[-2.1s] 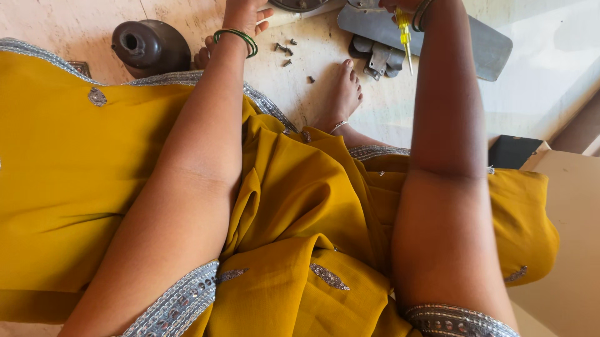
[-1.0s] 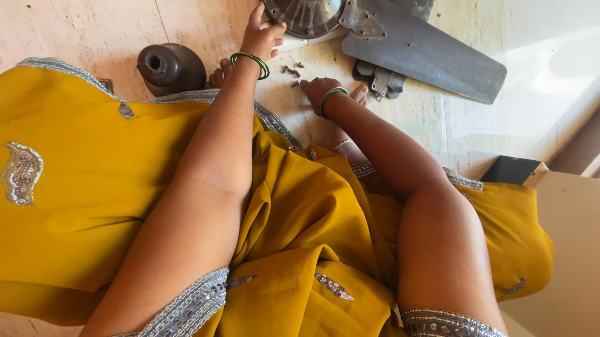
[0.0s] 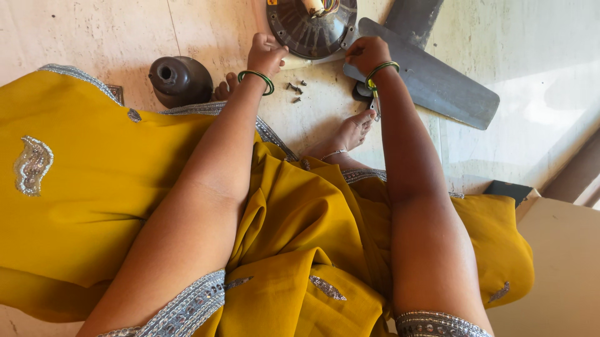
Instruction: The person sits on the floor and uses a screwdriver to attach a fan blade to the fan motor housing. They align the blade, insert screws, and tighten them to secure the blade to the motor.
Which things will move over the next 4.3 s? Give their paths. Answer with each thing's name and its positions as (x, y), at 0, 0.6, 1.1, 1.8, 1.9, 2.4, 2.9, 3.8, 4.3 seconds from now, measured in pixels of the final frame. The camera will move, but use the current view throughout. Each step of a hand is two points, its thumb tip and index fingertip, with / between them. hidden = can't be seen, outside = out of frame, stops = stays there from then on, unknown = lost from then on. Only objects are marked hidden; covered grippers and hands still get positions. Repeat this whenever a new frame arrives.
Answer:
yellow-handled screwdriver: (374, 92) (391, 74) (392, 71) (385, 70) (383, 71) (386, 71) (386, 76) (392, 73) (395, 69)
grey fan blade with metal bracket: (422, 77) (442, 77) (447, 79) (446, 81) (447, 81) (449, 95) (451, 109) stops
left hand: (287, 47)/(275, 39) (367, 68)/(358, 69) (362, 75)/(362, 83) (363, 75)/(360, 82) (363, 77)/(359, 83) (359, 80)/(351, 72) (355, 82)/(351, 81) (357, 76)/(354, 78) (359, 76)/(355, 78)
right hand: (350, 59)/(349, 54) (380, 34)/(382, 33) (379, 32)/(379, 30) (363, 32)/(365, 30) (361, 34)/(362, 32) (363, 36)/(365, 36) (363, 41)/(367, 40) (379, 35)/(381, 33) (372, 34)/(373, 33)

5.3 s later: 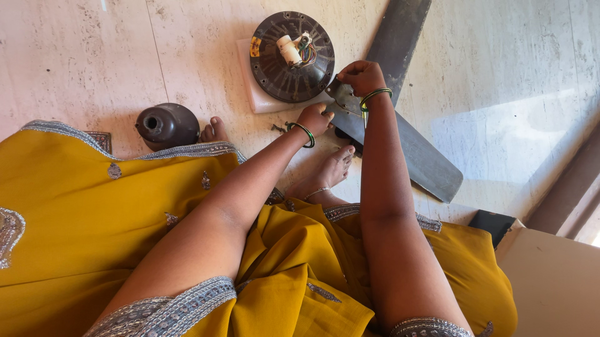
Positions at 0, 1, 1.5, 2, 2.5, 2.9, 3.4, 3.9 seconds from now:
left hand: (333, 114)/(329, 114) (331, 110)/(328, 114) (325, 105)/(321, 113) (322, 106)/(319, 114) (322, 107)/(318, 114) (321, 108)/(318, 112) (319, 105)/(314, 105) (319, 106)/(313, 104)
right hand: (339, 76)/(342, 76) (334, 75)/(341, 73) (331, 70)/(337, 71) (329, 72)/(334, 71) (331, 71)/(336, 72) (331, 71)/(336, 72) (332, 69)/(338, 71) (349, 59)/(350, 64)

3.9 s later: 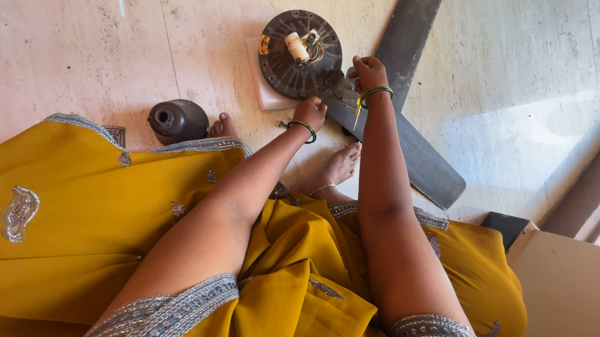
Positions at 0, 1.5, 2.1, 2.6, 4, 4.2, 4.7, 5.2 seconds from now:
yellow-handled screwdriver: (359, 104) (371, 53) (362, 55) (360, 56) (351, 59) (351, 59) (356, 57) (362, 101)
right hand: (355, 58)/(356, 63) (381, 36)/(390, 33) (367, 42)/(377, 39) (364, 43)/(374, 38) (350, 51)/(358, 46) (351, 51)/(359, 45) (360, 46)/(366, 42) (361, 60)/(357, 58)

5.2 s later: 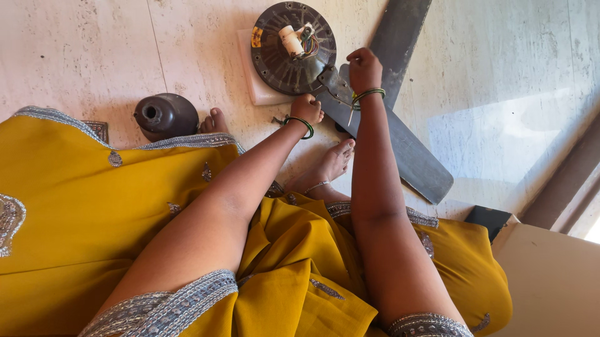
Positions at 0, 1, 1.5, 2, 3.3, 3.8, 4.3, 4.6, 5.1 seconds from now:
yellow-handled screwdriver: (354, 101) (335, 94) (331, 101) (331, 101) (337, 95) hidden hidden hidden hidden
left hand: (320, 101)/(320, 105) (322, 99)/(321, 105) (320, 97)/(318, 102) (320, 99)/(318, 104) (333, 113)/(334, 79) (336, 113)/(334, 80) (332, 115)/(330, 83) (332, 115)/(331, 82) (327, 100)/(330, 81)
right hand: (354, 60)/(350, 58) (335, 63)/(340, 64) (333, 62)/(338, 66) (333, 65)/(339, 68) (334, 64)/(340, 67) (334, 65)/(338, 68) (329, 70)/(334, 74) stops

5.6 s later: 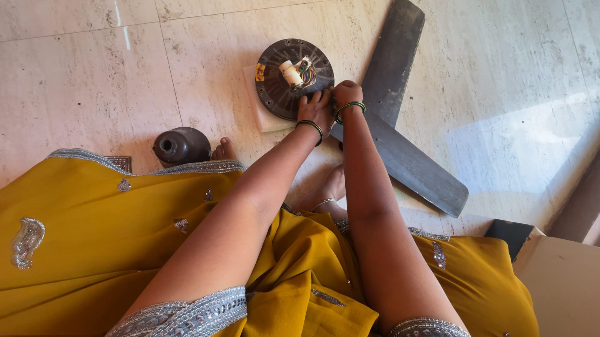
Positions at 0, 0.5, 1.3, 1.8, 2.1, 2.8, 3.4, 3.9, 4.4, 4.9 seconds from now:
yellow-handled screwdriver: hidden hidden hidden (364, 106) (365, 100) (360, 72) (356, 74) (353, 73) stops
right hand: (331, 89)/(334, 91) (332, 88)/(335, 91) (332, 88)/(337, 94) (368, 78)/(366, 83) (378, 89)/(382, 82) (365, 62)/(381, 60) (357, 63)/(374, 61) (353, 63)/(371, 62) (349, 62)/(372, 65) (349, 65)/(368, 58)

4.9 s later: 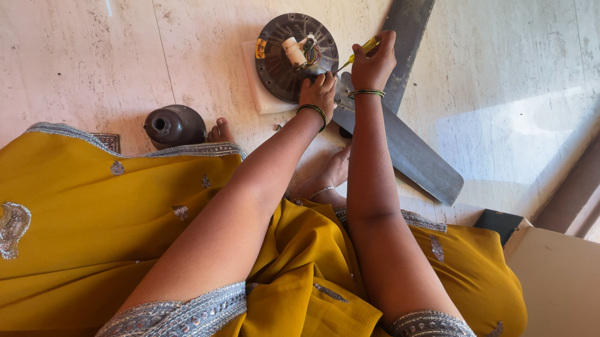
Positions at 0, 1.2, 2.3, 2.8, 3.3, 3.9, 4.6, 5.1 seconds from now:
right hand: (356, 45)/(378, 40) (358, 39)/(377, 37) (368, 44)/(374, 31) (367, 45)/(373, 32) (369, 45)/(373, 32) (367, 45)/(370, 35) (364, 47)/(365, 39) (355, 48)/(357, 37)

